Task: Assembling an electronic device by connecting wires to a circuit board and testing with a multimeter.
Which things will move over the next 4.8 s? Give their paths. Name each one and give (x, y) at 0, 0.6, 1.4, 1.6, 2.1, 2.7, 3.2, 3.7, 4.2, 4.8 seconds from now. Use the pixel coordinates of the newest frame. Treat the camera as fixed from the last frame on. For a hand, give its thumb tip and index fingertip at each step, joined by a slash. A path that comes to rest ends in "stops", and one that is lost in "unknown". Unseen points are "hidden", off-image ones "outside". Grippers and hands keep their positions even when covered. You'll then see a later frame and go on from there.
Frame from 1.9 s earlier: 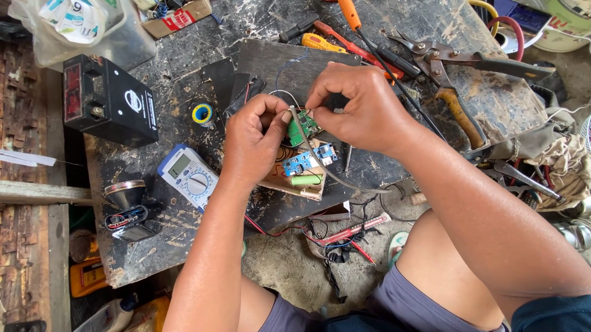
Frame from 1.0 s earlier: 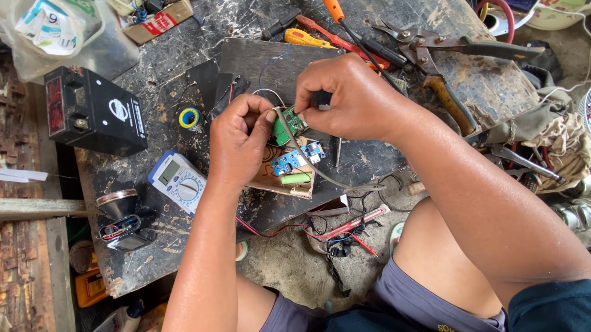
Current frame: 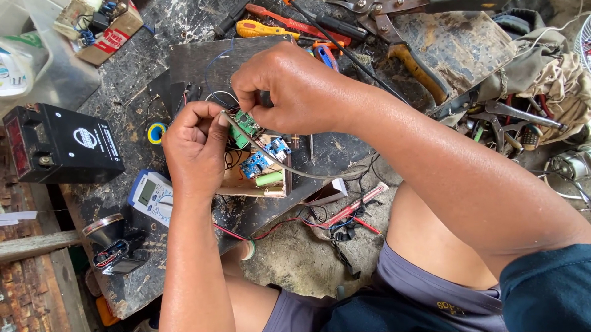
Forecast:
green circuit board with wires: (244, 128) (244, 129) (241, 129) (241, 129) (241, 130) (242, 129) (242, 129) (241, 130) (233, 133) (234, 137)
gray cable with stripped end: (277, 163) (276, 162) (275, 163) (275, 164) (275, 164) (275, 163) (275, 163) (276, 164) (274, 167) (266, 175)
left hand: (224, 120)/(224, 117) (225, 121)/(226, 116) (225, 120)/(225, 117) (225, 122)/(225, 117) (225, 121)/(225, 117) (226, 120)/(226, 118) (226, 121)/(225, 118) (226, 121)/(226, 118) (224, 124)/(224, 124) (223, 128)/(222, 131)
right hand: (258, 112)/(261, 111) (259, 110)/(258, 110) (257, 113)/(255, 114) (257, 112)/(254, 115) (256, 114)/(254, 115) (257, 113)/(255, 114) (256, 114)/(254, 115) (257, 111)/(254, 114) (254, 115)/(246, 115) (258, 122)/(249, 123)

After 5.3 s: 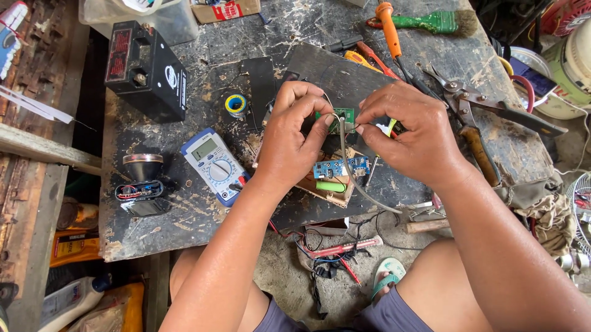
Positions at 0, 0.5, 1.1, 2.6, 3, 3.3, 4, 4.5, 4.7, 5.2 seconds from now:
green circuit board with wires: (342, 121) (338, 126) (336, 128) (326, 48) (267, 56) (257, 63) stops
gray cable with stripped end: (351, 176) (330, 185) (304, 199) (257, 210) (244, 209) (258, 207) (302, 202) (299, 213) (294, 209) (289, 196)
left hand: (327, 121)/(328, 118) (316, 124)/(316, 123) (284, 134)/(282, 134) (229, 146)/(225, 142) (219, 149)/(214, 145) (231, 149)/(226, 136) (274, 150)/(274, 142) (273, 155)/(273, 151) (269, 152)/(269, 148) (277, 154)/(276, 151)
right hand: (367, 133)/(363, 123) (358, 136)/(350, 115) (345, 150)/(330, 115) (315, 80)/(306, 38) (283, 63)/(267, 46) (261, 70)/(248, 38) outside (580, 101)/outside (462, 125)/(462, 115) (376, 100)/(370, 91)

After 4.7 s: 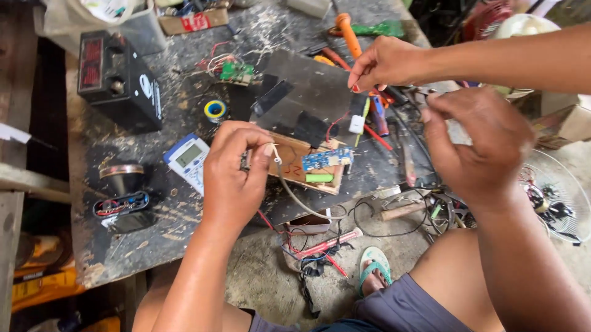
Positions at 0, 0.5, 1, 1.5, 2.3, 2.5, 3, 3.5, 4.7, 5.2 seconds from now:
gray cable with stripped end: (297, 201) (289, 190) (292, 175) (286, 172) (283, 204) (283, 216) (289, 205) (300, 168) (307, 220) (293, 175)
tiny metal connector: outside outside (329, 94) (345, 101) (329, 138) (330, 140) (336, 143) (331, 155) (327, 159) (324, 157)
left hand: (268, 150)/(268, 145) (273, 153)/(272, 151) (278, 145)/(279, 141) (279, 142)/(280, 138) (274, 138)/(274, 136) (285, 143)/(284, 140) (302, 148)/(296, 133) (323, 161)/(323, 160) (321, 168)/(322, 164) (317, 171)/(317, 166)
right hand: (432, 112)/(432, 103) (354, 100)/(348, 92) (339, 95)/(329, 90) (342, 94)/(347, 89) (329, 142)/(332, 135) (331, 145)/(327, 131) (337, 146)/(337, 138) (336, 165)/(337, 157) (333, 169)/(330, 155) (333, 166)/(326, 158)

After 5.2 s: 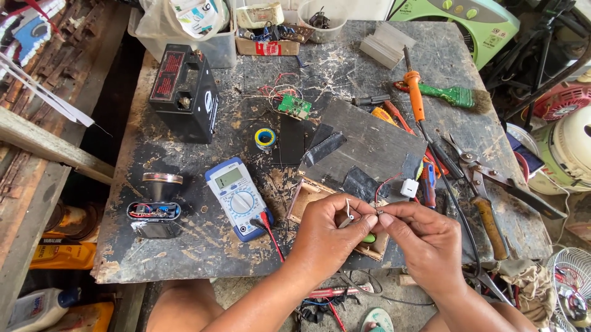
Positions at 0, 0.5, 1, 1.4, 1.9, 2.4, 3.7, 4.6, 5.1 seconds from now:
gray cable with stripped end: (345, 222) (340, 270) (341, 267) (340, 267) (340, 268) (341, 270) (342, 269) (338, 228) (339, 223)
left hand: (371, 225)/(371, 220) (365, 217)/(368, 216) (365, 217)/(366, 212) (369, 218)/(369, 213) (367, 217)/(368, 212) (363, 213)/(369, 214) (365, 217)/(366, 215) (366, 224)/(376, 213) (365, 223)/(371, 211)
right hand: (385, 223)/(380, 212) (380, 219)/(372, 211) (377, 219)/(372, 208) (377, 224)/(376, 208) (375, 224)/(376, 210) (373, 222)/(371, 209) (380, 223)/(378, 212) (389, 212)/(384, 203) (384, 216)/(377, 212)

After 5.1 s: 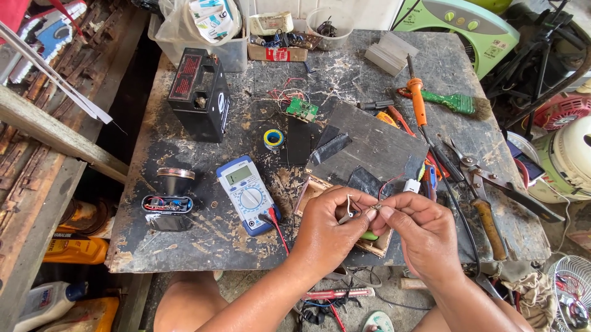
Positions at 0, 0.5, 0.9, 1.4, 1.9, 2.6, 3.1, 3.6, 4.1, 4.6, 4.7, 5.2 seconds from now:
gray cable with stripped end: (344, 219) (344, 219) (343, 217) (342, 215) (342, 216) (343, 263) (342, 264) (342, 264) (345, 221) stops
left hand: (370, 219)/(375, 207) (369, 218)/(370, 216) (368, 216)/(370, 211) (368, 216)/(371, 210) (368, 214)/(370, 211) (368, 214)/(369, 210) (368, 215)/(370, 213) (367, 216)/(368, 213) (368, 220)/(367, 217) (366, 221)/(368, 218) (367, 221)/(368, 215) (367, 217)/(370, 213)

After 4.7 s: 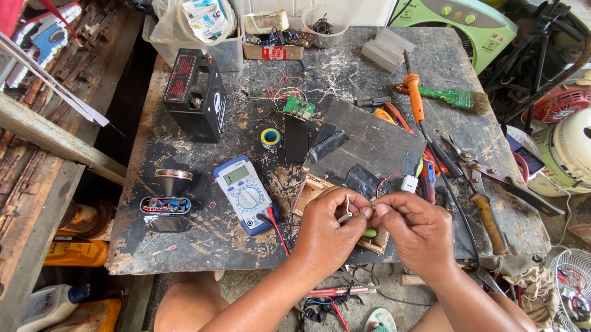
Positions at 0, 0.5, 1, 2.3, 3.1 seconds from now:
gray cable with stripped end: (344, 219) (342, 216) (345, 270) stops

